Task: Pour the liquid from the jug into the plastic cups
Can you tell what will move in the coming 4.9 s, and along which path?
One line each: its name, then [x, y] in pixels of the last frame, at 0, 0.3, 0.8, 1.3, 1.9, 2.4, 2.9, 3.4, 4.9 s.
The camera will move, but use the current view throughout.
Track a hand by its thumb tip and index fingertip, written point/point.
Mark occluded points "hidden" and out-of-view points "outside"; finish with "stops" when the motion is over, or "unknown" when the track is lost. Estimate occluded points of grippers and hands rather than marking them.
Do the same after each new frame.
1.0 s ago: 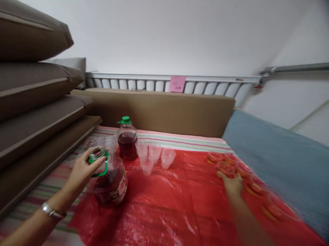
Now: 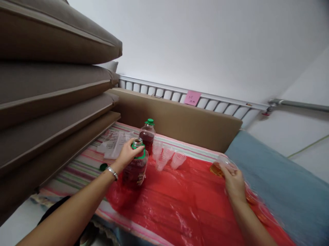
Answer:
clear plastic cup: [209, 164] [190, 149] [150, 137] [147, 137] [149, 134] [145, 135] [141, 134] [171, 156] [179, 159]

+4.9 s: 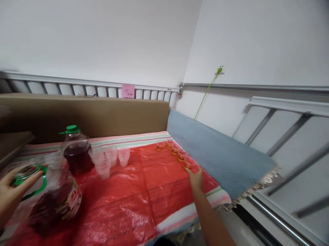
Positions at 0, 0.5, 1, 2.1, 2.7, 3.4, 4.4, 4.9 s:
open plastic jug with green handle: hidden [47, 201] [30, 215] [27, 218] [26, 219] [28, 219] [25, 217] [24, 211]
clear plastic cup: [191, 166] [179, 162] [165, 157] [68, 151] [66, 145] [63, 146] [104, 149] [113, 161]

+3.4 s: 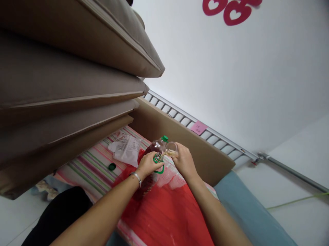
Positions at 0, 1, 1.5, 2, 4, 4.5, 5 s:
open plastic jug with green handle: [149, 180] [150, 178] [152, 175] [152, 175] [159, 178] [152, 180] [150, 179]
clear plastic cup: [171, 150] [182, 167] [170, 175] [169, 174] [169, 174] hidden hidden
clear plastic cup: [231, 238] [231, 238] [231, 238] [231, 238] [239, 245] [217, 208] [178, 161]
right hand: [176, 156]/[173, 143] [176, 165]/[181, 163] [168, 170]/[175, 171] [167, 176]/[176, 175] [237, 236]/[248, 244] [215, 201]/[217, 196] [175, 164]/[179, 155]

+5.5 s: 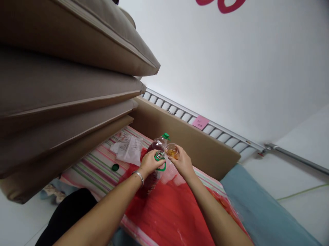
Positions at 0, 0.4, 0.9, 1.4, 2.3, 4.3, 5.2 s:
open plastic jug with green handle: [152, 178] [151, 177] [151, 177] [151, 177] [153, 176] [159, 174] [153, 177]
clear plastic cup: [173, 152] [171, 150] [172, 148] [170, 146] [188, 174] [179, 183] [179, 183]
clear plastic cup: [212, 195] [212, 195] [212, 195] [212, 195] [212, 195] [218, 198] [178, 157]
right hand: [170, 156]/[172, 145] [172, 156]/[171, 144] [174, 154]/[173, 141] [175, 152]/[171, 140] [182, 171]/[185, 168] [217, 193]/[219, 197] [177, 161]/[181, 154]

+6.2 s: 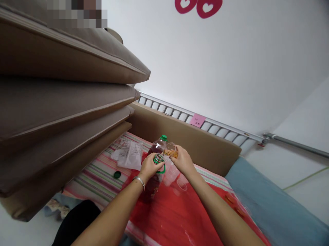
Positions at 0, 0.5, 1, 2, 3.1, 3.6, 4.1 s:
open plastic jug with green handle: [152, 180] [152, 181] [152, 181] [154, 179] hidden hidden [161, 179]
clear plastic cup: [171, 150] [171, 149] [168, 150] [196, 183] [182, 184] stops
clear plastic cup: [239, 212] [239, 212] [239, 212] [239, 212] [239, 212] [242, 212] [233, 204]
right hand: [173, 156]/[171, 147] [175, 154]/[172, 145] [174, 154]/[169, 144] [190, 179]/[194, 179] [237, 210]/[247, 217] [237, 201]/[247, 207] [227, 197]/[230, 193]

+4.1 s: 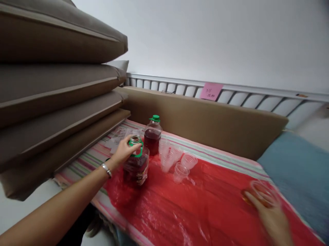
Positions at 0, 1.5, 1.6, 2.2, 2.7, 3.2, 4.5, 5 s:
open plastic jug with green handle: [136, 165] [128, 166] [129, 166] [130, 166] [128, 166] [129, 162] hidden [143, 160]
clear plastic cup: [259, 195] [151, 130] [151, 130] [147, 130] [142, 130] [196, 167] [182, 168] [182, 168]
right hand: [243, 187]/[251, 182] [149, 135]/[145, 124] [149, 134]/[145, 123] [148, 132]/[142, 122] [144, 132]/[139, 121] [184, 163]/[194, 164] unknown

